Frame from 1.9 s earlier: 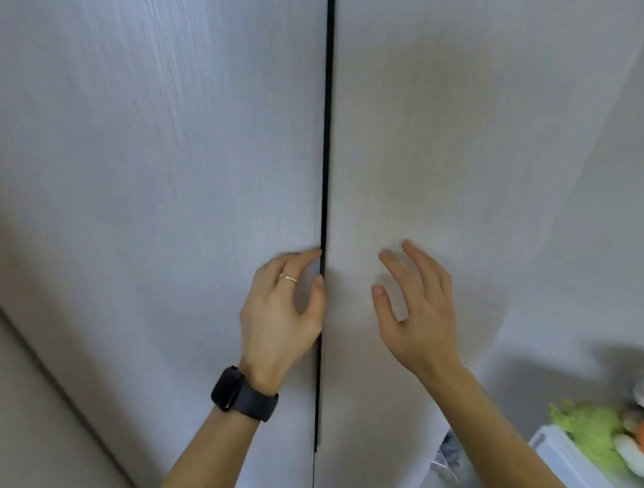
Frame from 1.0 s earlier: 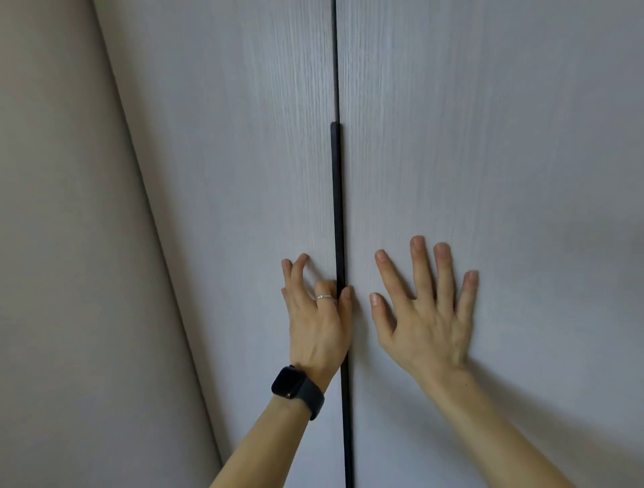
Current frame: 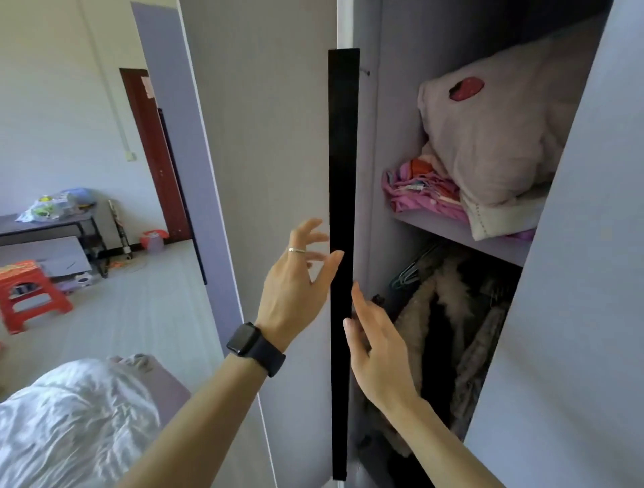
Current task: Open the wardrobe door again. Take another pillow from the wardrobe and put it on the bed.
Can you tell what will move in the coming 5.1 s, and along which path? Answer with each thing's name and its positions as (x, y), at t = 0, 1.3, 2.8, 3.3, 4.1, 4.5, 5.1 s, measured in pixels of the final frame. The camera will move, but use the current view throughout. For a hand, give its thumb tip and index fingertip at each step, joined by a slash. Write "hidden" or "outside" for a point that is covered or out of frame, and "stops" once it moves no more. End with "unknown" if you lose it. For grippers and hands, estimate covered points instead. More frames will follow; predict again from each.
wardrobe door with long black handle: (344, 241) (300, 216) stops
plain wardrobe door without handle: (579, 312) (579, 312) (619, 326) outside hidden hidden hidden
left hand: (339, 254)/(323, 224) (290, 278)/(280, 245) (484, 301)/(502, 273) outside unknown
right hand: (348, 319)/(354, 282) (333, 313)/(328, 283) (485, 392)/(566, 381) outside unknown

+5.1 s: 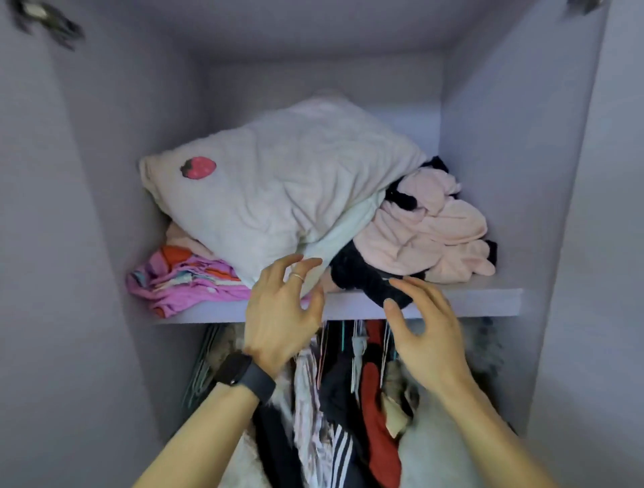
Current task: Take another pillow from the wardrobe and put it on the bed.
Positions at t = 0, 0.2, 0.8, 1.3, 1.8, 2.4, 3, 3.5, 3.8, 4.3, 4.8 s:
pale pink pillow with strawberry patch: (287, 181) (287, 181) (287, 181) (284, 176) (273, 171) (225, 252) (67, 475) hidden hidden hidden hidden
left hand: (315, 289)/(316, 263) (293, 220)/(290, 195) (267, 131)/(260, 118) (291, 125)/(271, 118) (268, 93)/(241, 61) (175, 170)/(102, 121) outside unknown
right hand: (388, 305)/(389, 282) (382, 231)/(381, 213) (349, 148)/(384, 152) (333, 157)/(378, 147) (327, 125)/(377, 115) (273, 197)/(323, 157) (186, 487)/(226, 387) unknown

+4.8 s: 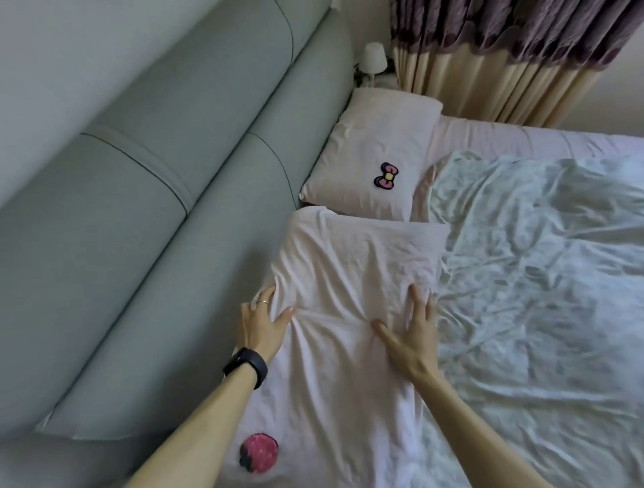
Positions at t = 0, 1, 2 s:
pale pink pillow with strawberry patch: (342, 352) (316, 301) (310, 311)
left hand: (292, 308)/(274, 288) (288, 288)/(285, 274) (276, 348)/(270, 329)
right hand: (375, 322)/(413, 284) (332, 299)/(345, 278) (306, 363)/(328, 334)

